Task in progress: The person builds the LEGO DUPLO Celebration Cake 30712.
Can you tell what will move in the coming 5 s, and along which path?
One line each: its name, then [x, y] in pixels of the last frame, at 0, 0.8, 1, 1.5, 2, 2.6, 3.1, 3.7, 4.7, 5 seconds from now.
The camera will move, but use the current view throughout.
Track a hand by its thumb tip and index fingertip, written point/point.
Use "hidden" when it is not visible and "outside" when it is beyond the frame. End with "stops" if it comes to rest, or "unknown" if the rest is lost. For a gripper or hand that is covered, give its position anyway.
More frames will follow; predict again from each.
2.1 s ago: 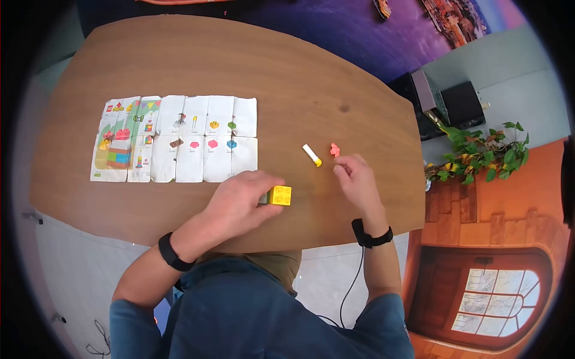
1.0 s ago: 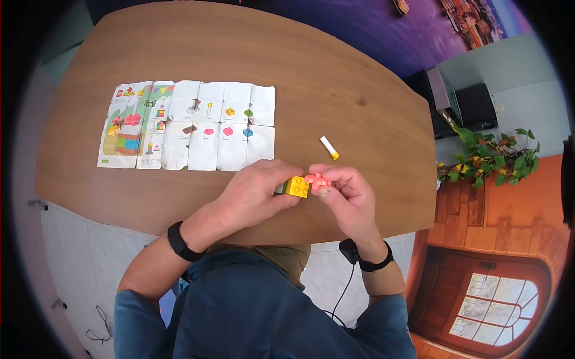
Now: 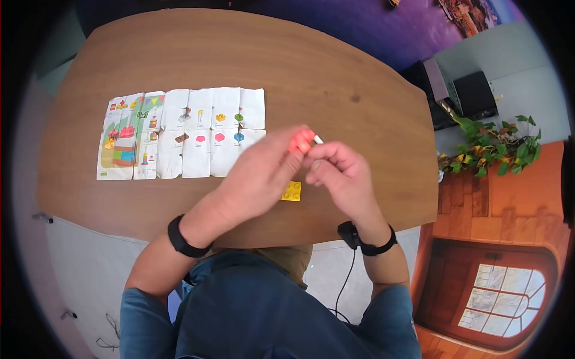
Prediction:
pink flower piece: [303, 141] [298, 258] [297, 268] [299, 195] [290, 192] [289, 192] [296, 197] stops
white candle piece with yellow flame: [319, 141] [319, 141] [319, 141] [319, 141] [319, 141] [319, 141] [319, 141] [335, 156] [313, 204] [321, 201]
left hand: [299, 150]/[304, 127] [287, 257]/[314, 215] [294, 264]/[322, 227] [281, 207]/[281, 173] [283, 202]/[290, 175] [286, 206]/[287, 176] [296, 206]/[300, 177] [300, 213]/[301, 173] [309, 220]/[302, 205] [310, 221]/[303, 197]
right hand: [316, 160]/[309, 152] [302, 271]/[295, 246] [296, 281]/[290, 260] [297, 206]/[300, 179] [290, 206]/[292, 181] [297, 202]/[297, 185] [326, 152]/[330, 140] [328, 157]/[332, 129] [322, 217]/[327, 194] [317, 209]/[319, 175]

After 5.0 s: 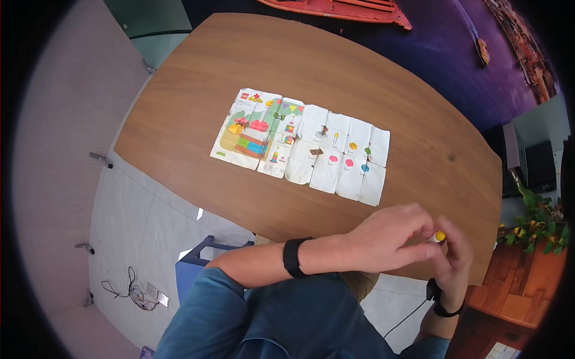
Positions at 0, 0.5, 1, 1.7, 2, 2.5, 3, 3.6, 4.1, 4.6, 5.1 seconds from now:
white candle piece with yellow flame: [437, 237] [432, 223] [423, 230] [420, 232] [418, 234] [419, 233] [419, 233] [420, 233] [420, 232] [422, 233] [417, 223]
left hand: [431, 248]/[426, 231] [399, 245]/[406, 203] [405, 241]/[411, 219] [410, 237]/[413, 226] [408, 237]/[411, 229] [409, 236]/[415, 226] [408, 236]/[413, 227] [407, 237]/[414, 226] [408, 240]/[417, 223] [397, 238]/[409, 213] [395, 229]/[407, 208]
right hand: [424, 243]/[436, 218] [438, 223]/[441, 201] [421, 232]/[429, 215] [412, 234]/[423, 217] [423, 246]/[425, 224] [415, 243]/[426, 226] [420, 241]/[426, 227] [416, 243]/[426, 218] [416, 242]/[427, 216] [420, 240]/[426, 225] [423, 239]/[433, 211]

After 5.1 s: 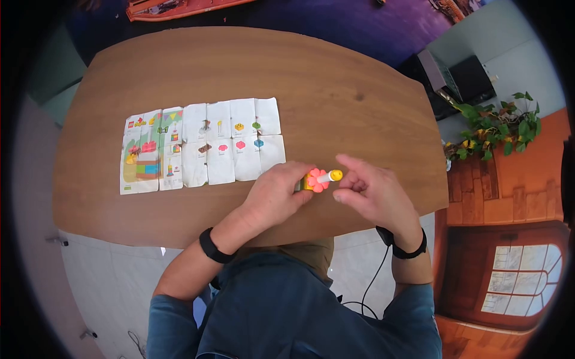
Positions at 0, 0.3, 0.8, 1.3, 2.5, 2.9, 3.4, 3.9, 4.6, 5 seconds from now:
pink flower piece: [317, 180] [325, 166] [325, 162] [325, 162] [321, 162] stops
white candle piece with yellow flame: [330, 177] [334, 161] [331, 158] [339, 157] stops
stack of bricks with yellow top: [305, 183] [312, 169] [311, 167] [310, 167] hidden hidden hidden hidden hidden hidden
left hand: [309, 192]/[312, 166] [317, 177]/[319, 153] [306, 176]/[309, 147] [305, 173]/[310, 152] [331, 168]/[331, 154] stops
right hand: [340, 191]/[340, 159] [342, 178]/[343, 150] [343, 174]/[343, 143] [341, 167]/[344, 138] [347, 165]/[341, 142] [349, 165]/[340, 146] [349, 165]/[338, 149] [347, 169]/[337, 143] [343, 167]/[339, 146] [342, 166]/[338, 146]

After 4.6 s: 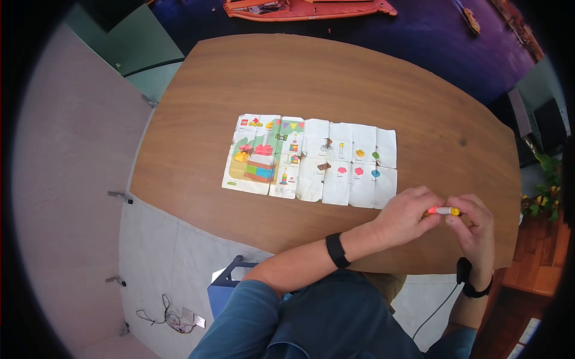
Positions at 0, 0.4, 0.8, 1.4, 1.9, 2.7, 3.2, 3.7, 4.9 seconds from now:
left hand: [437, 217]/[439, 202] [437, 217]/[439, 204] [437, 217]/[439, 202] [438, 217]/[439, 203] [436, 217]/[439, 202] [437, 217]/[440, 200] [432, 222]/[441, 202] [406, 219]/[425, 188] [438, 218]/[440, 209]

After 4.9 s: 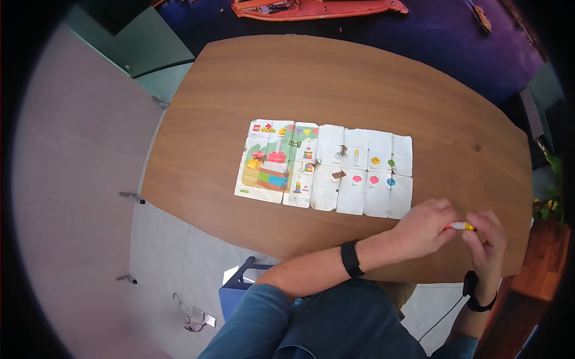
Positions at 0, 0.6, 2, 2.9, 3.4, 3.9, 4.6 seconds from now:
left hand: [452, 231]/[454, 221] [451, 229]/[451, 221] [451, 229]/[452, 221] [450, 230]/[454, 219] [451, 230]/[455, 219] [450, 231]/[454, 218] [439, 232]/[453, 203]

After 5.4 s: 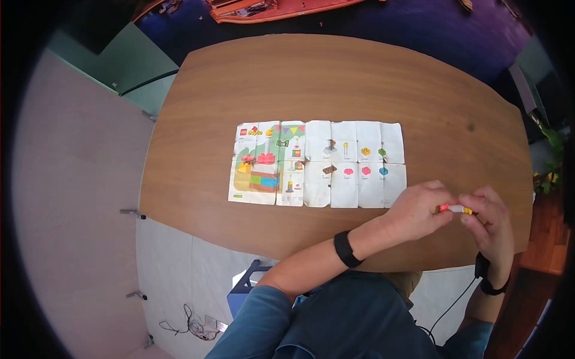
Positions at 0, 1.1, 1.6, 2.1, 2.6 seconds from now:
left hand: [449, 214]/[452, 202] [435, 218]/[450, 187] [434, 216]/[442, 190] [432, 216]/[440, 191] [448, 223]/[455, 189]
right hand: [465, 217]/[463, 196] [467, 221]/[472, 190] [464, 215]/[470, 194] [459, 215]/[462, 200] [459, 219]/[469, 186]

